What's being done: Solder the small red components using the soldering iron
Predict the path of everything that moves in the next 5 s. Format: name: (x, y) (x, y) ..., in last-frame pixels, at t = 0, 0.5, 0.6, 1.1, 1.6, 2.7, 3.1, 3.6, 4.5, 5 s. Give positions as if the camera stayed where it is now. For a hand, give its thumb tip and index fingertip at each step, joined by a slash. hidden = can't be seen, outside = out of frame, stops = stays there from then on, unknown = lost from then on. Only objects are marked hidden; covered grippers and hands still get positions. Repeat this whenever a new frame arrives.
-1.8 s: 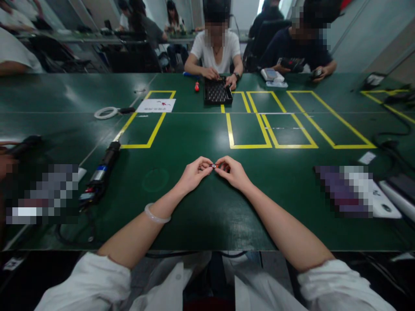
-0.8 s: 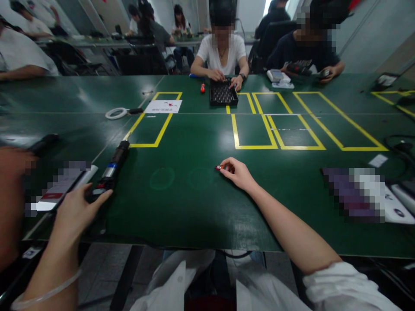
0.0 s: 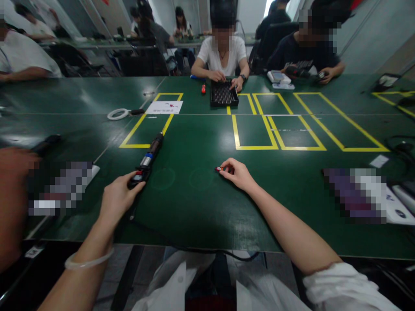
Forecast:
black corded soldering tool with blue band: (147, 160) (216, 150) (225, 150) (230, 151) (229, 151) (159, 159) (129, 163) stops
small red component: (219, 169) (221, 167) (222, 167) (222, 166) (220, 166) (153, 175) (126, 180) (126, 181) (222, 157) (220, 165)
left hand: (145, 181)/(137, 173) (205, 171)/(205, 160) (212, 170)/(213, 160) (216, 170)/(217, 159) (221, 170)/(216, 162) (154, 177)/(144, 176) (128, 182)/(113, 184) (127, 182)/(119, 180) (221, 161)/(224, 155) (219, 165)/(220, 162)
right hand: (221, 172)/(222, 170) (222, 170)/(224, 168) (223, 170)/(225, 168) (223, 169)/(223, 168) (224, 167)/(221, 167) (226, 168)/(222, 167) (226, 169)/(222, 168) (225, 169)/(221, 169) (223, 169)/(221, 161) (223, 169)/(223, 167)

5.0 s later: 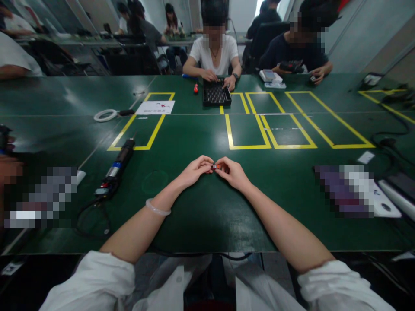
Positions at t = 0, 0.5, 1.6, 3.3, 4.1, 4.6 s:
black corded soldering tool with blue band: (115, 168) (115, 168) (115, 168) hidden (184, 153) (221, 151)

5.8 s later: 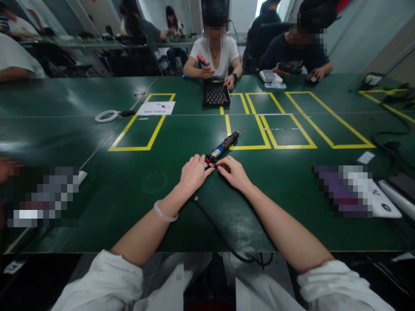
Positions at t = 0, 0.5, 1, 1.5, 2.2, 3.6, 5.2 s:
black corded soldering tool with blue band: (220, 150) (176, 159) (112, 170) (104, 170) stops
small red component: (212, 165) (168, 176) (111, 189) (103, 189) (197, 158) (214, 167) (215, 166)
left hand: (213, 169)/(205, 160) (170, 178)/(162, 169) (115, 191)/(103, 194) (105, 190)/(96, 189) (195, 158)/(198, 156) (214, 171)/(213, 166) (214, 170)/(213, 158)

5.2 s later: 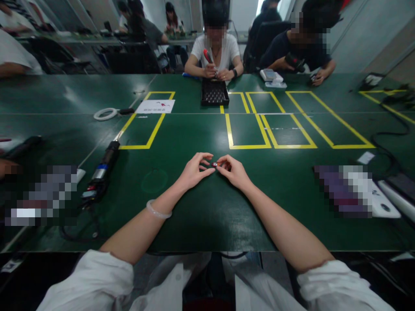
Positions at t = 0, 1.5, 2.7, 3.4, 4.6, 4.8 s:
black corded soldering tool with blue band: (102, 170) (123, 162) (220, 152) (221, 151) (116, 166) (104, 167)
small red component: (215, 165) (213, 166) (214, 168) (215, 166) (112, 185) (103, 184)
left hand: (214, 169)/(212, 158) (123, 185)/(112, 188) (210, 173)/(204, 164) (216, 169)/(206, 162) (114, 186)/(101, 186) (105, 186)/(91, 189)

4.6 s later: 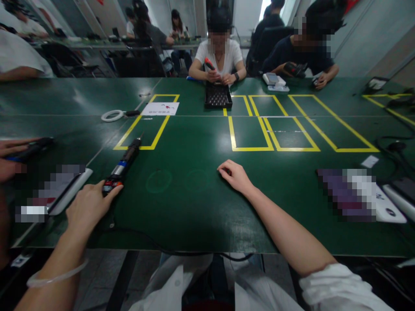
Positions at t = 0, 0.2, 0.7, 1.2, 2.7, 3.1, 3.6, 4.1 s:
black corded soldering tool with blue band: (123, 166) (112, 167) stops
small red component: (119, 184) (110, 183) (107, 182) (180, 161) (217, 169) stops
left hand: (120, 185)/(107, 185) (112, 185)/(98, 188) (108, 184)/(103, 183) (180, 165)/(181, 162) (217, 170)/(216, 168) (218, 172)/(217, 168) (217, 171)/(216, 168) (214, 172)/(216, 165)

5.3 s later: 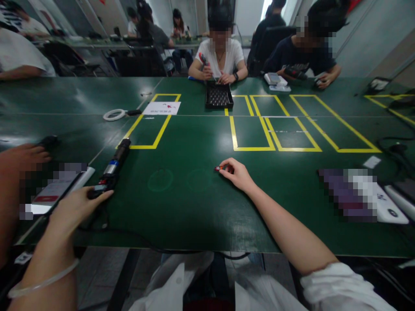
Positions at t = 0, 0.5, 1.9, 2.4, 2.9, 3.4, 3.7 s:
black corded soldering tool with blue band: (113, 166) (135, 158) (227, 153) (227, 151) (217, 150) (165, 154) (130, 158)
small red component: (218, 168) (217, 169) (220, 168) (219, 167) (208, 164) (159, 168) (125, 173)
left hand: (110, 188)/(97, 194) (134, 181)/(122, 183) (218, 173)/(211, 162) (221, 169)/(211, 166) (209, 167)/(200, 162) (161, 169)/(152, 167) (127, 175)/(114, 178)

